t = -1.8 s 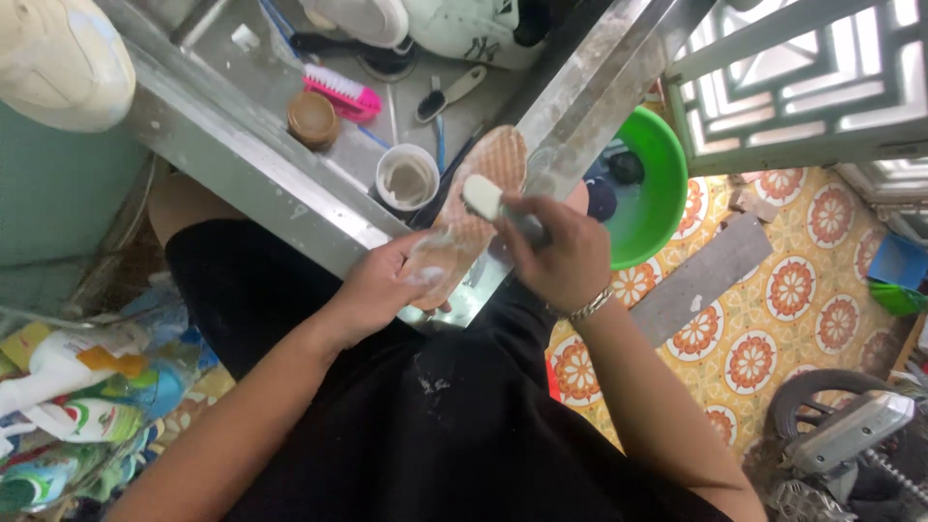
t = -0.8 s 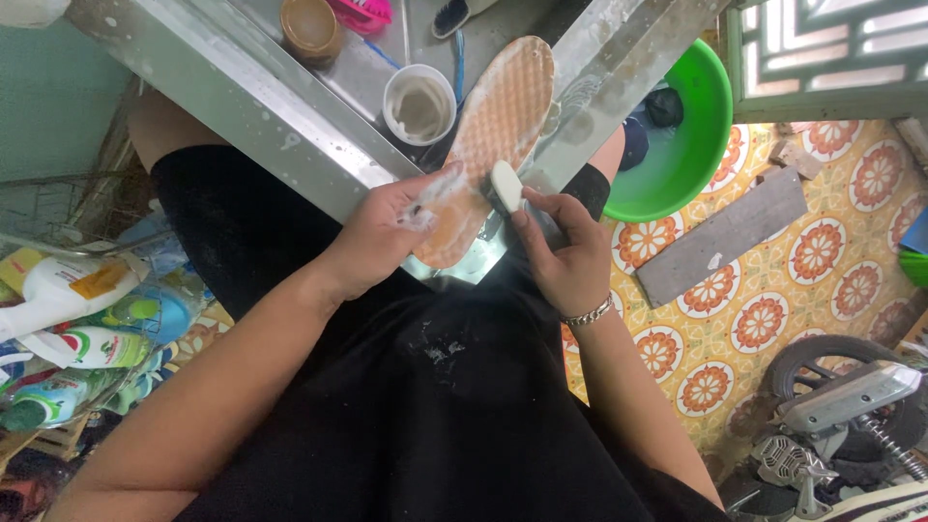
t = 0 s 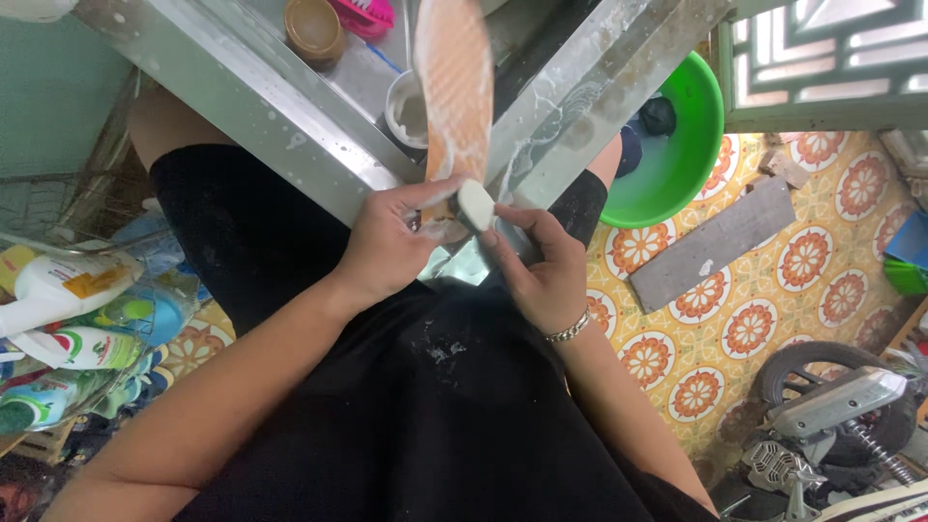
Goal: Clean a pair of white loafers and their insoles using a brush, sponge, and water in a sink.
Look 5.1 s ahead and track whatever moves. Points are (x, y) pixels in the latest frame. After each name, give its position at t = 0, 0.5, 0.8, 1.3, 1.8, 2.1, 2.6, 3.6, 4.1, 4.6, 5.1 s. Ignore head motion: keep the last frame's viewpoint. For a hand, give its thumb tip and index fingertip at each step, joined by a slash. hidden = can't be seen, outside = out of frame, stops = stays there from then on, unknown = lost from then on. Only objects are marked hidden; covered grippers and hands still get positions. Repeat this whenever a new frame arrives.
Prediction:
orange insole: (455, 109) (450, 118) (442, 131) (312, 3) outside outside outside (428, 152) (420, 142) (417, 136) (415, 146)
white brush with gray grip: (496, 225) (507, 208) (495, 204) (498, 36) (437, 52) (439, 71) stops
white brush with orange grip: (477, 10) (477, 10) (477, 10) (477, 10) (476, 31) (476, 37) (436, 59) (466, 245) (470, 243) (476, 234) (490, 217)
left hand: (455, 229)/(463, 166) (454, 236)/(456, 157) (451, 231)/(451, 154) (359, 156)/(332, 62) (344, 126)/(301, 33) (344, 125)/(304, 38) (335, 123)/(294, 27) (442, 244)/(432, 163) (441, 241)/(421, 156) stops
right hand: (489, 235)/(504, 212) (490, 219)/(506, 205) (474, 221)/(491, 202) (504, 77)/(513, 25) (474, 24)/(474, 19) (484, 45)/(486, 36) (440, 51)/(446, 47) (462, 235)/(480, 221) (459, 235)/(477, 226) (459, 238)/(475, 229) (465, 226)/(483, 218)

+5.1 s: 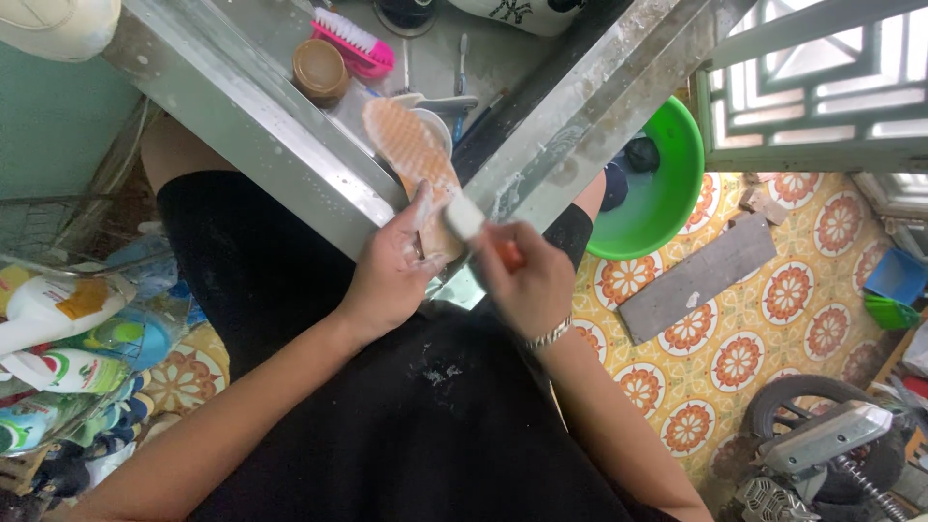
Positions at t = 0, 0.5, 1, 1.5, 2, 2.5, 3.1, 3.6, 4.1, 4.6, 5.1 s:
orange insole: (420, 174) (422, 173) (426, 172) (430, 172) (431, 170) (431, 174) (415, 161) (414, 170) (414, 114) (422, 88) (438, 65)
white brush with orange grip: (490, 241) (495, 237) (489, 241) (479, 255) (475, 256) (479, 257) (489, 228) (479, 222) (500, 187) (505, 169) (491, 169)
left hand: (444, 259)/(431, 180) (445, 259)/(434, 183) (440, 262)/(431, 184) (437, 262)/(429, 179) (443, 256)/(431, 179) (445, 254)/(434, 177) (443, 254)/(425, 173) (442, 249)/(429, 170) (444, 225)/(430, 133) (442, 205)/(434, 104) (443, 190)/(436, 91)
right hand: (466, 248)/(483, 241) (469, 244)/(484, 236) (468, 245)/(481, 227) (468, 251)/(478, 232) (465, 253)/(480, 235) (466, 252)/(484, 238) (461, 246)/(480, 236) (456, 237)/(474, 228) (472, 201)/(492, 197) (480, 182)/(497, 175) (477, 177)/(493, 166)

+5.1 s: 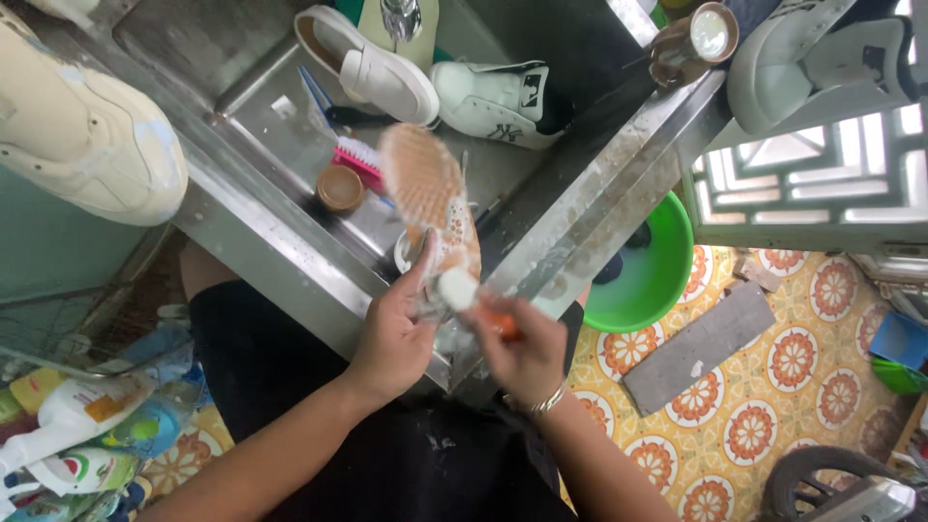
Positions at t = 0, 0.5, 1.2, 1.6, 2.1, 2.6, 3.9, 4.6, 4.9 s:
orange insole: (435, 207) (419, 161) (502, 110) (521, 98) (507, 96) (484, 105) (514, 54) (515, 56) (507, 51)
white brush with orange grip: (484, 309) (526, 172) (562, 87) (579, 88) (564, 83) (542, 90) (575, 71) (569, 66) (561, 65)
flexible metal faucet: (402, 15) (402, 15) (402, 15) (402, 15) (402, 15) outside outside outside outside
left hand: (442, 313)/(434, 230) (425, 257)/(416, 174) outside (420, 59)/(417, 54) (343, 26)/(387, 37) outside (407, 46)/(410, 52) (473, 105)/(490, 69) (480, 116)/(488, 52)
right hand: (473, 302)/(487, 292) (520, 180)/(523, 187) (517, 106)/(529, 91) (533, 95)/(549, 85) (518, 96)/(534, 82) (499, 107)/(513, 101) (534, 66)/(554, 77) (534, 57)/(552, 71) (524, 59)/(540, 74)

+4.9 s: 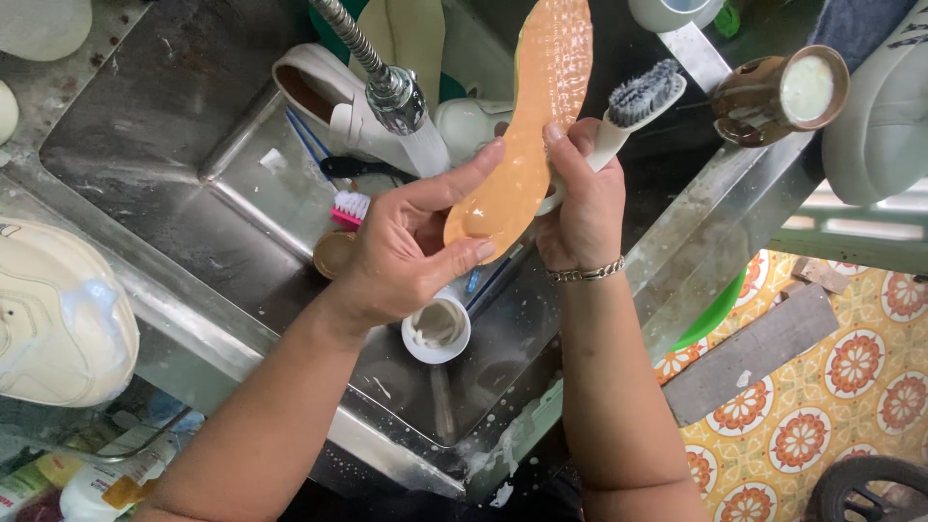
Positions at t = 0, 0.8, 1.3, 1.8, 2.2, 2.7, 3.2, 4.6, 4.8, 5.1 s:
orange insole: (531, 133) (538, 123) (471, 74) (463, 71) (468, 70) (466, 74) (485, 148) (413, 127) (415, 134) (435, 152)
white brush with orange grip: (609, 138) (629, 137) (516, 156) (513, 150) (472, 197) (477, 200) (549, 114) hidden hidden (508, 266)
white loafer: (345, 107) (345, 107) (345, 107) (345, 107) (345, 107) (345, 107) (345, 107) (339, 80) (323, 128) (351, 229)
left hand: (489, 247)/(502, 151) (476, 237)/(501, 147) (437, 185)/(439, 93) (438, 188)/(435, 94) (445, 189)/(436, 94) (445, 193)/(437, 97) (460, 216)/(453, 151) (354, 95)/(344, 92) (365, 123)/(354, 119) (380, 160)/(354, 159)
right hand: (556, 128)/(578, 147) (573, 123)/(592, 145) (501, 164)/(527, 136) (482, 172)/(499, 155) (481, 177)/(498, 160) (478, 181)/(501, 166) (552, 108)/(546, 137) (416, 167)/(412, 114) (422, 148)/(405, 120) (446, 140)/(425, 115)

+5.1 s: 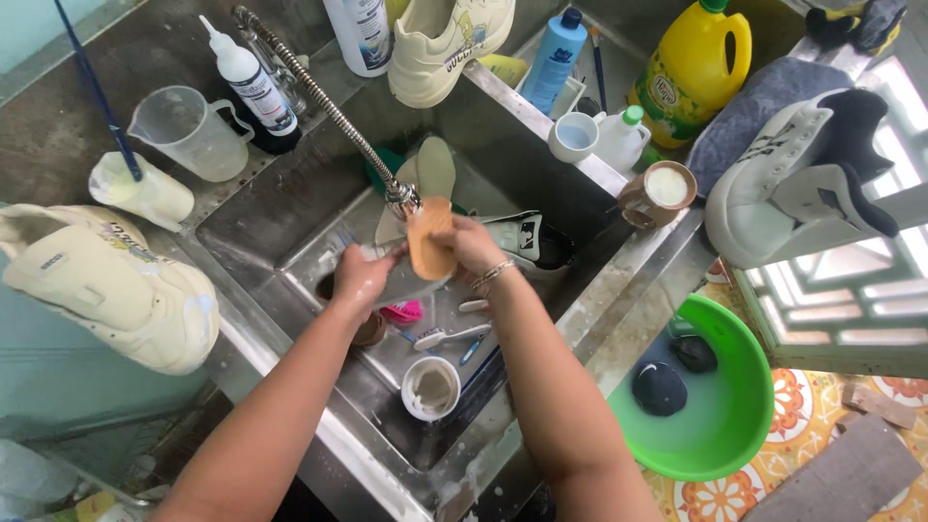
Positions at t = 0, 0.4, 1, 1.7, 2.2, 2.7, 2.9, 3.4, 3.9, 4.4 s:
orange insole: (431, 239) (535, 242) (486, 423) outside outside outside outside (382, 518) (383, 521) (389, 493)
white loafer: (374, 283) (433, 305) outside outside outside outside outside outside outside outside
left hand: (399, 251)/(384, 254) (399, 276)/(407, 275) (342, 472)/(354, 424) outside outside outside outside outside outside outside
right hand: (437, 230)/(425, 219) (524, 278)/(523, 238) (467, 466)/(485, 398) outside outside outside (372, 504)/(391, 506) (391, 491)/(387, 476) (386, 506)/(397, 494) (400, 482)/(403, 467)

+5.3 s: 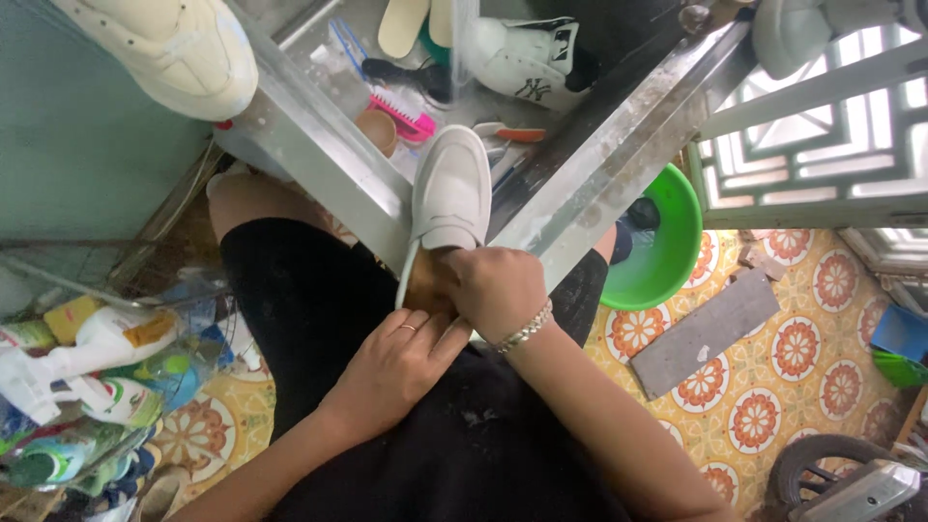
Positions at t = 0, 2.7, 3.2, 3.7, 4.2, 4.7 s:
orange insole: (431, 281) hidden hidden hidden hidden (788, 263)
white loafer: (447, 215) hidden hidden outside stops
white loafer: hidden hidden hidden (400, 148) (795, 196) (872, 188)
left hand: (438, 347)/(464, 319) outside unknown

